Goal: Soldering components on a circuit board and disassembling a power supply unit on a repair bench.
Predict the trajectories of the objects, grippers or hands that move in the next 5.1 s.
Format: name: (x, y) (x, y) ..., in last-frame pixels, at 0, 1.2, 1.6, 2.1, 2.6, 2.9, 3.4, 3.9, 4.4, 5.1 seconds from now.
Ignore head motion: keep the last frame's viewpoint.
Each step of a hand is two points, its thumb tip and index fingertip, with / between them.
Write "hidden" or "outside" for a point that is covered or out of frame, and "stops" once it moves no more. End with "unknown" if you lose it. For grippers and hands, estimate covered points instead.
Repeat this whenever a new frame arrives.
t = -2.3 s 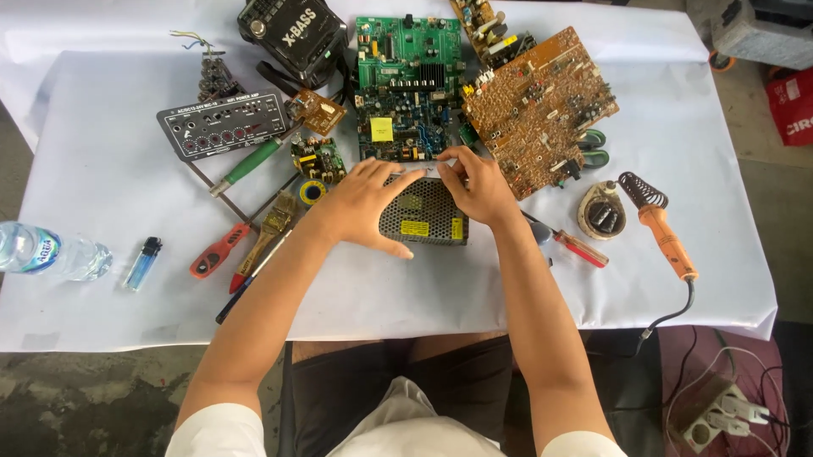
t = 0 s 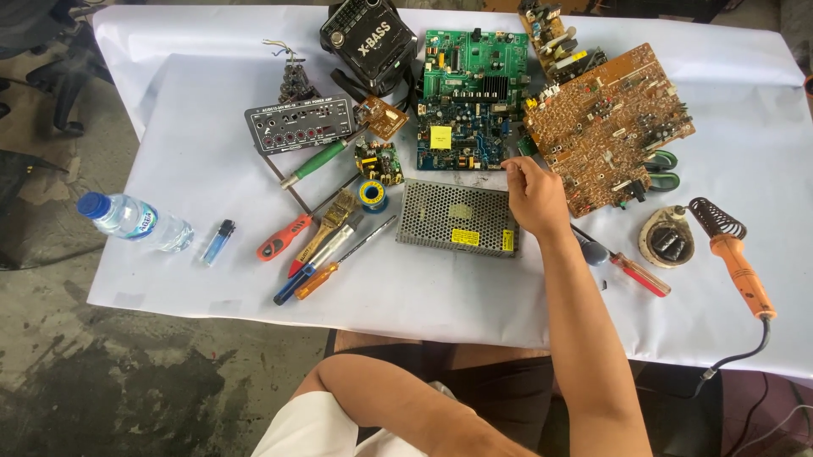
stubby blue-grey screwdriver: (592, 250) (592, 250) (592, 250) (592, 245) (582, 206) (536, 215) (538, 219) (541, 224) (538, 225) (533, 217)
right hand: (515, 164)/(503, 164) (514, 166)/(502, 167) (568, 168)/(561, 161) (574, 262)/(590, 242) (559, 226)/(595, 194) (538, 228)/(538, 210) (535, 236)/(527, 225) (536, 242)/(528, 233) (536, 244)/(529, 235) (529, 235)/(535, 231)

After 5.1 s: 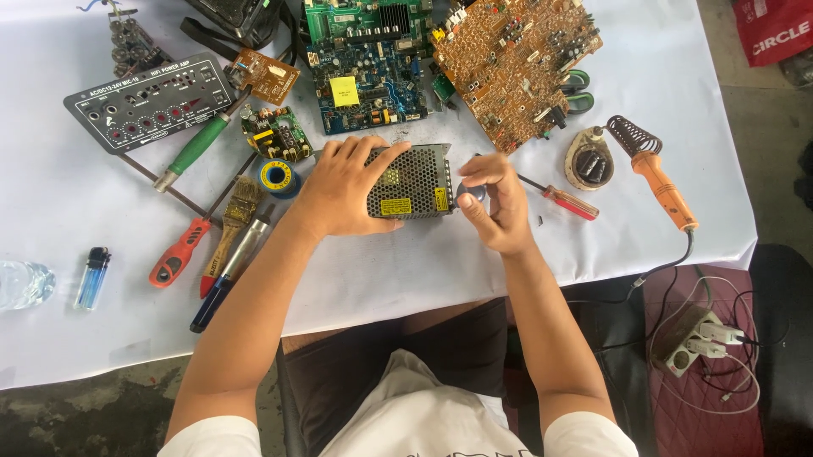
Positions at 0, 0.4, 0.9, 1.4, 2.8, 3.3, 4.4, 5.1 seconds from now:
stubby blue-grey screwdriver: (471, 193) (462, 195) (462, 195) (464, 192) (459, 191) (453, 203) (457, 207) (475, 221)
right hand: (464, 192)/(470, 186) (470, 194)/(461, 189) (469, 195)/(463, 192) (468, 199)/(468, 190) (467, 198)/(458, 189) (459, 207)/(448, 198) (468, 199)/(452, 197) (467, 235)/(479, 214)

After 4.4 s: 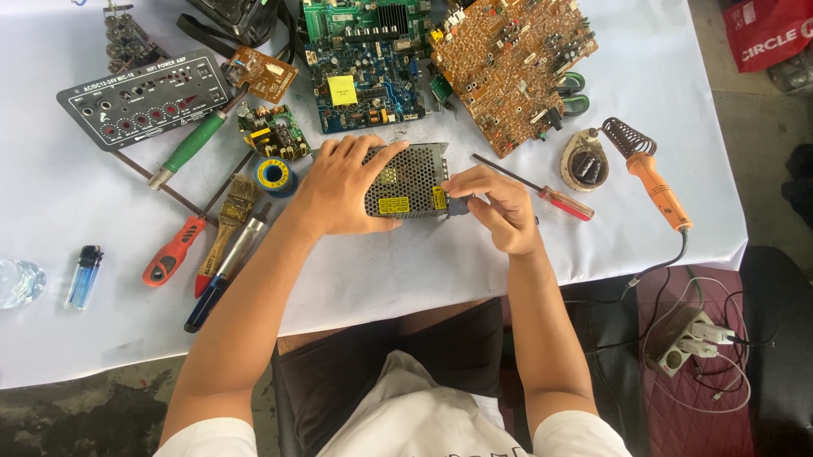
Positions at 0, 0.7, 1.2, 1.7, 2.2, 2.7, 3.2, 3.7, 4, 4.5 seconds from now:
stubby blue-grey screwdriver: (459, 204) (476, 221) (471, 218) (473, 217) (460, 223) (461, 221) (468, 209) (471, 203) (473, 202) (468, 209)
right hand: (466, 198)/(450, 196) (465, 234)/(478, 213) (461, 229)/(476, 210) (461, 229)/(476, 209) (448, 244)/(451, 229) (449, 232)/(461, 208) (466, 221)/(471, 206) (467, 208)/(478, 186) (476, 209)/(482, 186) (469, 212)/(472, 192)

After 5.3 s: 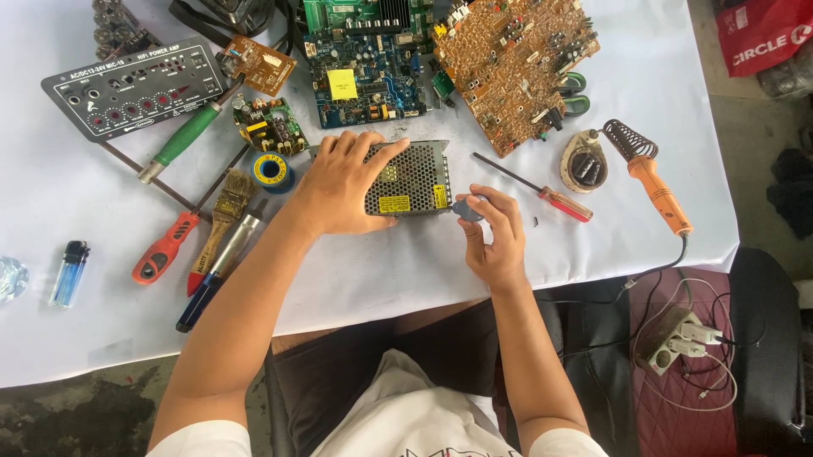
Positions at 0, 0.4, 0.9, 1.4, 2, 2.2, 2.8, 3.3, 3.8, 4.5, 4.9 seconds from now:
stubby blue-grey screwdriver: (467, 209) (491, 198) (525, 190) (529, 190) (527, 195) (522, 195) (522, 120) (455, 108) (456, 122) stops
left hand: (389, 224)/(406, 142) (388, 224)/(405, 142) (390, 224)/(405, 143) (389, 224)/(405, 142) (391, 226)/(405, 143) (396, 224)/(404, 144) (349, 132)/(370, 118) (324, 110)/(354, 107) (317, 104)/(345, 112) (311, 104)/(339, 112) (294, 103)/(333, 107)
right hand: (469, 213)/(475, 194) (489, 202)/(501, 184) (519, 192)/(540, 172) (519, 190)/(546, 173) (524, 193)/(544, 178) (519, 195)/(537, 177) (507, 141)/(473, 132) (450, 154)/(420, 126) (458, 163)/(424, 137) (460, 159)/(426, 132) (458, 162)/(429, 131)

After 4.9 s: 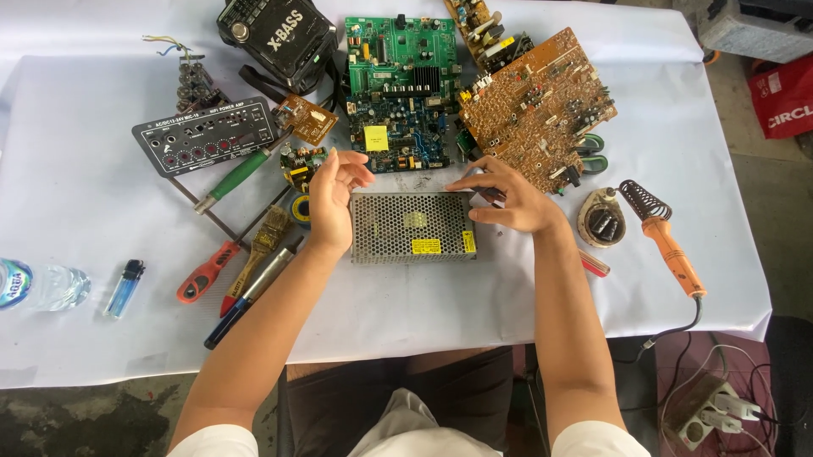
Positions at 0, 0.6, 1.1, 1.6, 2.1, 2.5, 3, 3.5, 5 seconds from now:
left hand: (332, 155)/(366, 159) (320, 159)/(352, 156) (319, 161)/(349, 153) (313, 161)/(345, 150) (324, 166)/(357, 153) (343, 160)/(372, 160) (323, 157)/(367, 155) (312, 168)/(376, 163) (330, 165)/(364, 159)
right hand: (476, 213)/(450, 184) (476, 235)/(454, 187) (467, 242)/(451, 188) (463, 241)/(449, 193) (467, 219)/(448, 187) (460, 218)/(441, 187) (452, 213)/(441, 183) (452, 204)/(440, 182) (446, 203)/(438, 184)

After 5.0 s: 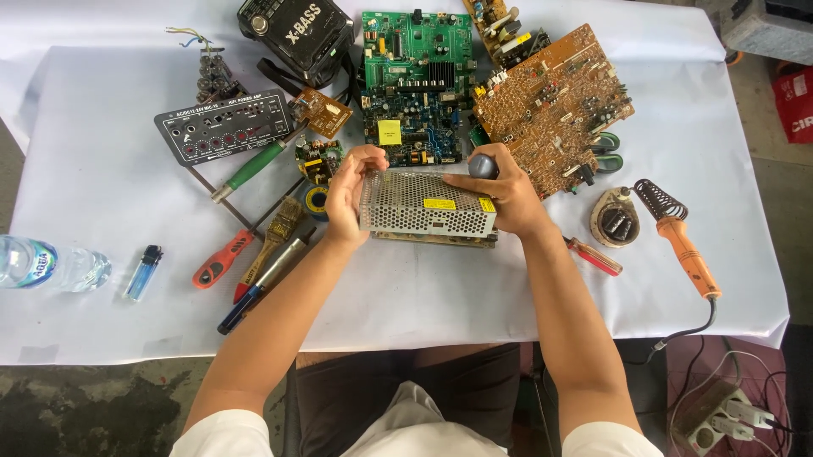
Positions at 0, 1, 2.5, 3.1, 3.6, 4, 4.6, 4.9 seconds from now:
stubby blue-grey screwdriver: (483, 166) (483, 164) (536, 144) (532, 140) (518, 143) (518, 145) (518, 148) (522, 152)
perforated metal power supply cover: (427, 206) (428, 206) (485, 157) (456, 142) (447, 150) (431, 153) (437, 149) (439, 153)
power supply base with circuit board: (432, 239) (432, 239) (432, 239) (437, 216) (434, 230) stops
left hand: (344, 157)/(378, 153) (342, 151)/(372, 144) (387, 165)/(391, 140) (407, 180)/(414, 169) (404, 184)/(414, 176) (407, 174)/(391, 152) (412, 184)/(399, 160) (414, 181)/(403, 154)
right hand: (459, 198)/(451, 179) (458, 195)/(451, 179) (491, 165)/(500, 140) (501, 153)/(504, 153) (490, 157)/(488, 163) (473, 163)/(472, 173) (463, 163)/(494, 161) (462, 169)/(496, 160)

